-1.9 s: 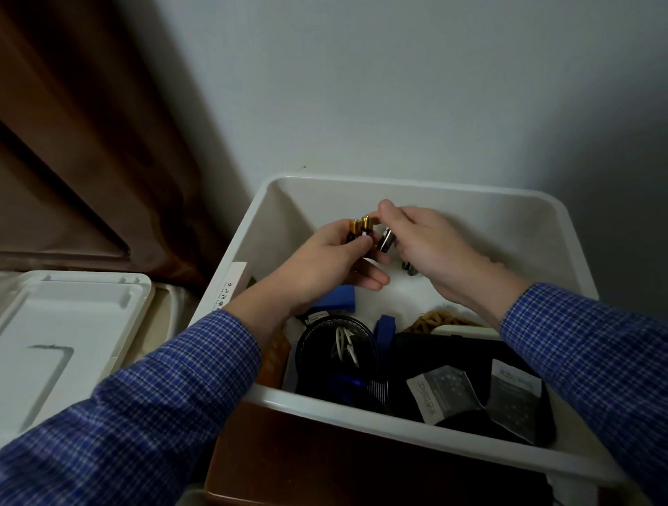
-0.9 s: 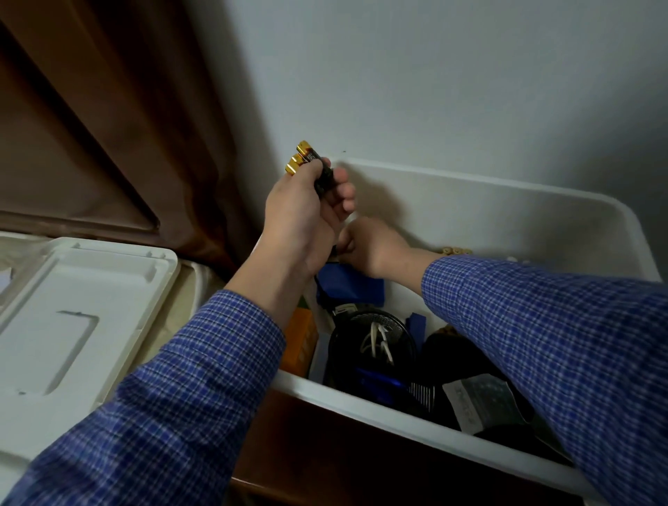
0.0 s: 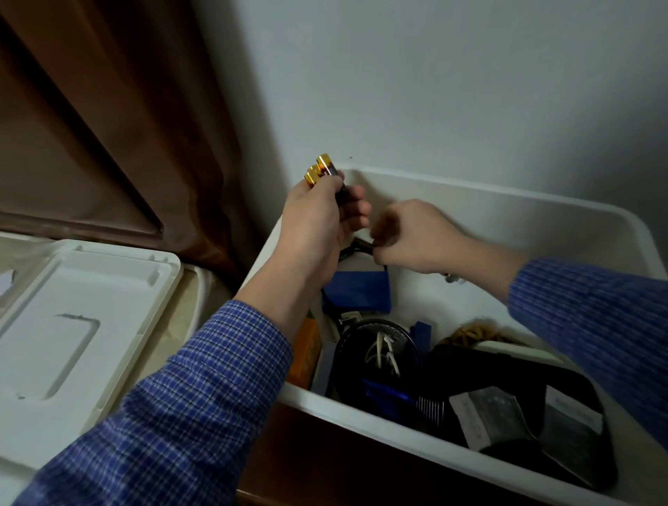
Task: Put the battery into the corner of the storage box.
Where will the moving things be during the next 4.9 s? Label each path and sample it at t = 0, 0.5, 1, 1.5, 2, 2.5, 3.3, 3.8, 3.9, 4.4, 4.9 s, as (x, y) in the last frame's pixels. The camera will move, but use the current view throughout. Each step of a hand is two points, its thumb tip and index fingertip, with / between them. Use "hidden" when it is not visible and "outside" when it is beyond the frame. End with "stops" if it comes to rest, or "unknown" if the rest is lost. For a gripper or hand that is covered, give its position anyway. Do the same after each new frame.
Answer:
bunch of black and gold batteries: (326, 175) (386, 191) (381, 209) (321, 176) (320, 178) (325, 180) (435, 235) (451, 256) (454, 257) (454, 257) (452, 267)
left hand: (335, 183)/(344, 177) (397, 203)/(407, 203) (399, 205)/(409, 216) (329, 166)/(346, 173) (327, 167)/(347, 177) (332, 172)/(349, 180) (441, 245)/(444, 253) (453, 289)/(452, 285) (451, 292)/(455, 290) (460, 296)/(447, 252) (447, 307)/(453, 295)
right hand: (375, 255)/(378, 245) (430, 225)/(419, 204) (405, 218)/(401, 187) (347, 255)/(348, 264) (340, 247)/(347, 256) (353, 245)/(358, 252) (463, 254)/(453, 206) (459, 282)/(446, 249) (450, 273)/(444, 240) (442, 276)/(438, 250) (443, 287)/(433, 260)

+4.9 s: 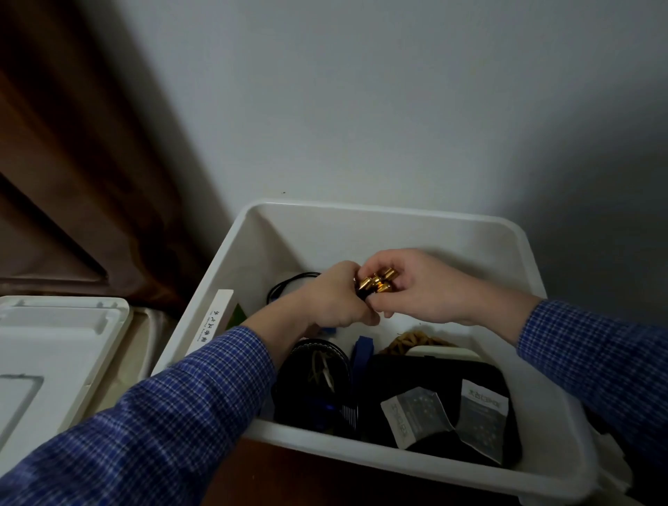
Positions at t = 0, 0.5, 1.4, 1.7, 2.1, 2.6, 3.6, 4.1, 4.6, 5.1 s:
bunch of black and gold batteries: (375, 283) (377, 270) (376, 276) (377, 277) (380, 279) (420, 292) (395, 282) (395, 283) (395, 282) (401, 285)
left hand: (376, 319)/(380, 308) (381, 304)/(384, 286) (371, 310)/(378, 302) (378, 314)/(383, 303) (378, 316)/(383, 303) (372, 295)/(363, 290) (379, 304)/(385, 291) (380, 302)/(381, 292) (380, 292)/(384, 280) (388, 299)/(388, 281)
right hand: (367, 302)/(356, 279) (373, 274)/(369, 267) (365, 283)/(359, 272) (366, 283)/(366, 269) (369, 280)/(367, 268) (414, 294)/(415, 287) (395, 296)/(407, 288) (393, 300)/(408, 284) (391, 297)/(411, 282) (386, 304)/(411, 292)

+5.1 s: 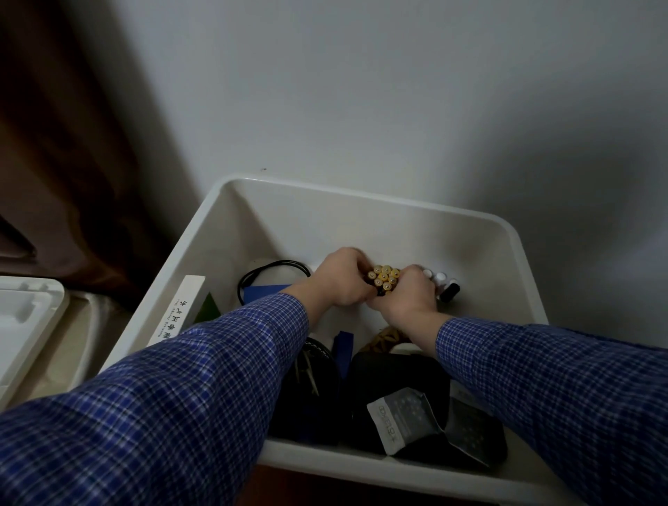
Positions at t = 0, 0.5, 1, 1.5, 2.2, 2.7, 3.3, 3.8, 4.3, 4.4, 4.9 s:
left hand: (370, 293)/(369, 273) (369, 293)/(369, 274) (371, 296)/(370, 278) (370, 293)/(367, 283) (372, 291)/(370, 283) (372, 292)/(366, 285) stops
right hand: (367, 297)/(392, 286) (366, 296)/(389, 281) (379, 298)/(393, 282) (388, 295)/(406, 275) (384, 298)/(403, 277) (381, 297)/(400, 281) (385, 295)/(395, 284) (383, 290)/(397, 282) (388, 290)/(400, 282) stops

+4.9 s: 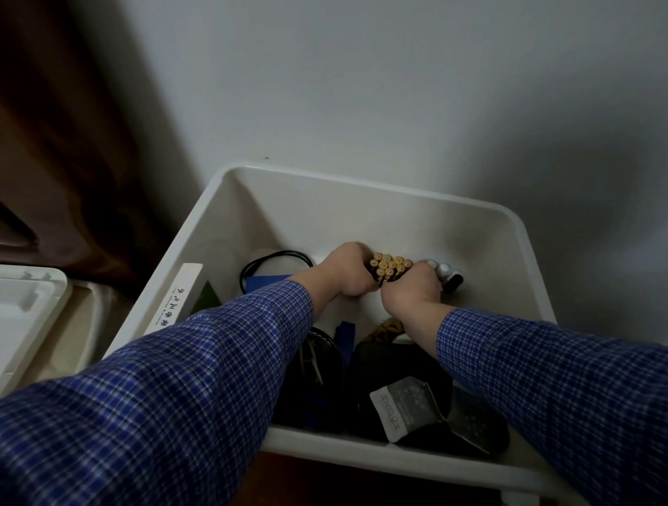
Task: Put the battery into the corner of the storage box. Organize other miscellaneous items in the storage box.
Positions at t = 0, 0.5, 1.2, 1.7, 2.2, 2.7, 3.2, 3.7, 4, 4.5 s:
black mesh pen holder: (313, 376) (313, 376) (301, 377) (379, 285) (378, 260) (356, 241) (324, 262) (319, 267) (332, 264) (332, 264)
blue badge holder with black cord: (265, 284) (265, 284) (265, 284) (265, 284) (304, 297) (272, 266) (264, 265) (246, 301) (249, 291) (255, 277)
left hand: (374, 284)/(369, 278) (360, 259)/(358, 261) (286, 286)/(286, 273) (282, 288)/(283, 258) (296, 319)/(302, 280) (284, 289)/(273, 239) (250, 285)/(260, 239) (253, 259)/(253, 259) (261, 264)/(247, 270) (265, 265)/(242, 267)
right hand: (391, 285)/(407, 275) (382, 304)/(385, 305) (310, 342)/(323, 360) (412, 280)/(420, 286) (403, 246)/(404, 258) (384, 238)/(381, 242) (346, 262)/(352, 257) (353, 242)/(365, 242) (365, 251)/(370, 251) (317, 308)/(308, 311)

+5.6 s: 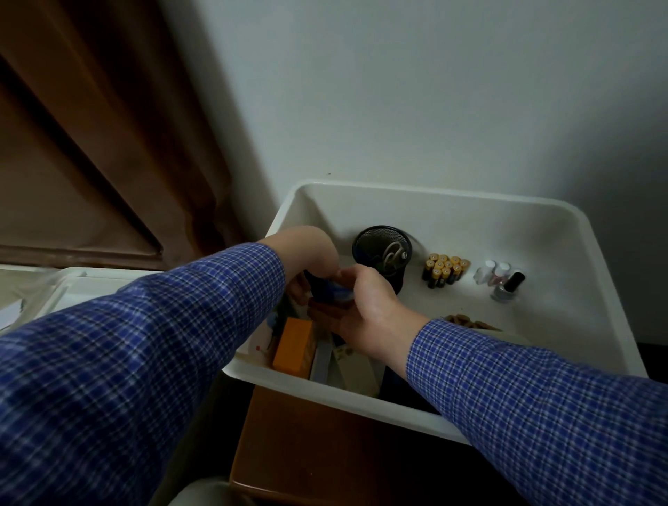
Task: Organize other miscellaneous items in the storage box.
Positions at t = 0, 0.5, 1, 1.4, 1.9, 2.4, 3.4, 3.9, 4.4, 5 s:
blue badge holder with black cord: (330, 290) (325, 285) (338, 292) (351, 273) (349, 276) (364, 275) stops
white remote control: (355, 368) (355, 368) (355, 368) (355, 368) (355, 368) (350, 356) (342, 331) (351, 288) (345, 280) (352, 266)
white and green medicine box: (263, 336) (263, 336) (263, 336) (263, 336) (263, 336) (263, 336) (263, 336) (299, 322) (320, 333) (320, 333)
left hand: (329, 273)/(311, 279) (318, 264)/(316, 251) (314, 295)/(317, 276) (329, 294)/(323, 282) (338, 278)/(322, 275) (347, 288)/(322, 286) (331, 287)/(315, 283) (320, 298)/(310, 293) (316, 293)/(313, 290) (312, 274)/(314, 271)
right hand: (334, 279)/(321, 278) (339, 279)/(330, 277) (348, 290)/(345, 282) (359, 286)/(355, 282) (365, 329)/(366, 332) (334, 356)/(348, 345) (319, 331)/(350, 323) (333, 294)/(360, 284) (338, 305)/(355, 281) (345, 297)/(358, 276)

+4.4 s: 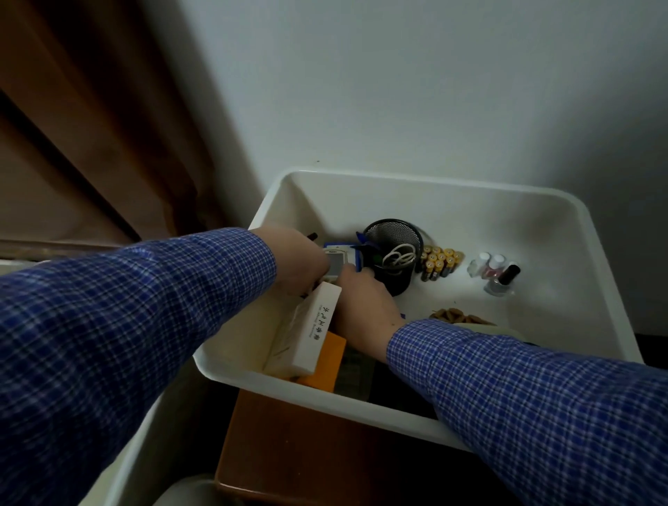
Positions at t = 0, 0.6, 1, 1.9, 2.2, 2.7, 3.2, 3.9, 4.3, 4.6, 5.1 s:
white remote control: (333, 273) (341, 258) (331, 255) (337, 261) stops
white and green medicine box: (307, 331) (307, 331) (307, 331) (313, 343) (292, 339) (274, 316) (292, 334) (307, 352) stops
orange carton: (325, 362) (325, 362) (325, 362) (325, 362) (352, 368) (374, 331) (404, 300) (411, 300) (456, 305) (459, 307) (514, 268)
small pale blue box: (309, 360) (309, 360) (309, 360) (309, 360) (309, 360) (309, 360) (309, 360) (309, 360) (356, 374) (358, 375) (432, 362)
left hand: (304, 286)/(301, 283) (300, 266)/(302, 264) (298, 274)/(303, 271) (361, 317)/(361, 307) (330, 306)/(312, 304) (268, 291)/(295, 263) (283, 307)/(305, 305) (309, 339)/(314, 322) (356, 359)/(353, 347) (351, 369)/(351, 358) (420, 349)/(411, 337)
right hand: (327, 298)/(344, 274) (335, 291)/(348, 269) (317, 297)/(324, 269) (354, 324)/(351, 331) (343, 359)/(352, 345) (372, 316)/(363, 312) (412, 279)/(404, 285) (430, 283)/(424, 283) (462, 278)/(460, 286) (464, 285)/(453, 290) (538, 257)/(502, 238)

